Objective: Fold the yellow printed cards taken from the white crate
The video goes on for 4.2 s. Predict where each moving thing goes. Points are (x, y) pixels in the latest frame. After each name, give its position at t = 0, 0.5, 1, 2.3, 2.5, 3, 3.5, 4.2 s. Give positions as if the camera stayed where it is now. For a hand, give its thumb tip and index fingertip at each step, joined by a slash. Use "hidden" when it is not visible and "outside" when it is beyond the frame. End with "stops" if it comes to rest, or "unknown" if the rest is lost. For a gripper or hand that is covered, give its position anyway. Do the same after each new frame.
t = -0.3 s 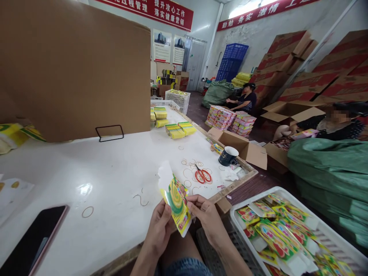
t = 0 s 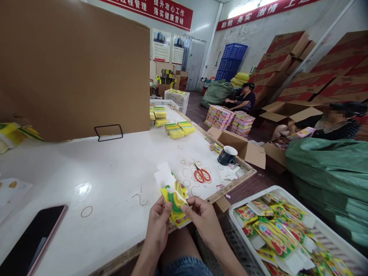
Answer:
yellow printed card box: (174, 201) (181, 206) (192, 218) hidden hidden hidden hidden hidden
yellow printed card box: hidden hidden (173, 186) (173, 186) (180, 193) (179, 204) (176, 204) (190, 219)
left hand: (172, 201)/(174, 194) (178, 205)/(164, 187) (188, 217)/(177, 192) (180, 207)/(177, 189) (185, 218)/(185, 197) (174, 205)/(181, 196) (175, 201)/(171, 192) (186, 216)/(173, 189)
right hand: (181, 207)/(184, 208) (188, 202)/(188, 185) (195, 196)/(192, 184) (235, 194)/(234, 187) (194, 196)/(194, 187) (187, 202)/(186, 199) (182, 206)/(186, 210) (193, 198)/(190, 188)

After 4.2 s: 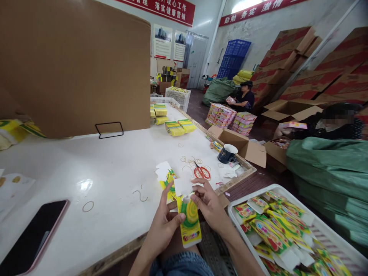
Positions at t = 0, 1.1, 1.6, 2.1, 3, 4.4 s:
yellow printed card box: (168, 180) (168, 180) (168, 180) (168, 180) (180, 186) (171, 213)
left hand: (185, 212)/(173, 186) (181, 206)/(175, 191) (100, 200)/(85, 189) (59, 223)/(41, 217) (166, 208)/(165, 197) (167, 211)/(170, 201)
right hand: (192, 195)/(190, 184) (186, 201)/(183, 190) unknown

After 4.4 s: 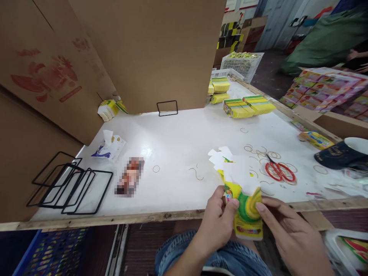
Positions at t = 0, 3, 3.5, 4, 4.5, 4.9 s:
yellow printed card box: (224, 167) (224, 167) (246, 178) (248, 199) (241, 203) (234, 198)
left hand: (241, 202)/(241, 191) (251, 211)/(251, 187) (249, 209)/(253, 193) (237, 197)/(241, 183) (233, 200)/(242, 184) (225, 188)/(230, 182)
right hand: (257, 210)/(257, 202) (284, 198)/(287, 189) (257, 184)/(262, 184) (252, 200)/(252, 198) (244, 201)/(241, 199) (237, 211)/(237, 210)

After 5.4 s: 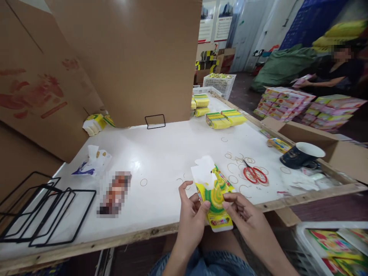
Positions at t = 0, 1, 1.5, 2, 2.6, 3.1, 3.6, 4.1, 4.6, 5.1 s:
yellow printed card box: (214, 199) (231, 218) (235, 222) hidden hidden hidden hidden hidden hidden hidden
yellow printed card box: hidden (223, 177) (223, 177) (223, 177) (230, 189) (226, 202) (233, 204) (243, 219) (239, 219) (235, 216)
left hand: (210, 200)/(194, 185) (225, 213)/(216, 194) (228, 214)/(217, 193) (229, 204)/(223, 183) (218, 194)/(214, 182) (218, 199)/(219, 193) (224, 206)/(210, 183) (234, 218)/(218, 188) (231, 216)/(224, 193) (231, 213)/(220, 191)
right hand: (223, 205)/(222, 199) (239, 205)/(228, 195) (230, 207)/(227, 194) unknown

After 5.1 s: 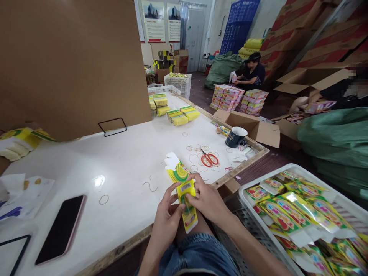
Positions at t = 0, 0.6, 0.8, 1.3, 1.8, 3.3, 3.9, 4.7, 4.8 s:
yellow printed card box: (188, 205) (302, 192) (312, 209) stops
yellow printed card box: (178, 171) (178, 171) (184, 176) (186, 184) (184, 189) (195, 205) (283, 186) hidden hidden
yellow printed card box: hidden hidden hidden hidden hidden (182, 171) (182, 171) (191, 191) (195, 193)
left hand: (187, 202)/(180, 185) (189, 190)/(184, 175) (191, 195)/(188, 178) (180, 187)/(182, 177) (180, 188)/(178, 181) (191, 201)/(182, 184) (191, 193)/(184, 176) (180, 193)/(181, 186) (182, 192)/(179, 183)
right hand: (190, 196)/(189, 182) (275, 186)/(274, 182) (220, 182)/(219, 177) (196, 185)/(196, 183) (187, 193)/(191, 197) (192, 195)/(189, 180) (260, 181)/(258, 176) (192, 192)/(190, 189) (192, 194)/(190, 189)

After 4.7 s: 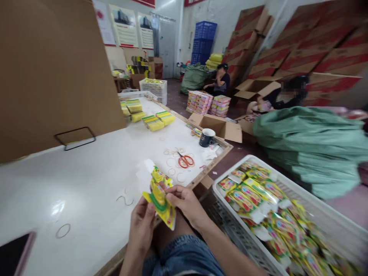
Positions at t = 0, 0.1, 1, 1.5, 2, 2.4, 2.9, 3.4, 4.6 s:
yellow printed card box: (159, 199) (164, 199) (183, 210) (183, 210) (180, 210) (178, 207) (176, 208) (175, 211) hidden
left hand: (155, 202)/(157, 194) (157, 200)/(156, 192) (172, 210)/(165, 190) (173, 208)/(167, 191) (173, 208)/(168, 190) (172, 206)/(166, 190) (171, 207)/(166, 190) (165, 207)/(160, 190) (165, 202)/(164, 188)
right hand: (167, 198)/(166, 195) (167, 201)/(166, 195) (180, 198)/(176, 186) (183, 190)/(176, 186) (177, 199)/(177, 187) (179, 201)/(175, 186) (175, 201)/(174, 186) (178, 193)/(172, 185) (173, 180)/(174, 181)

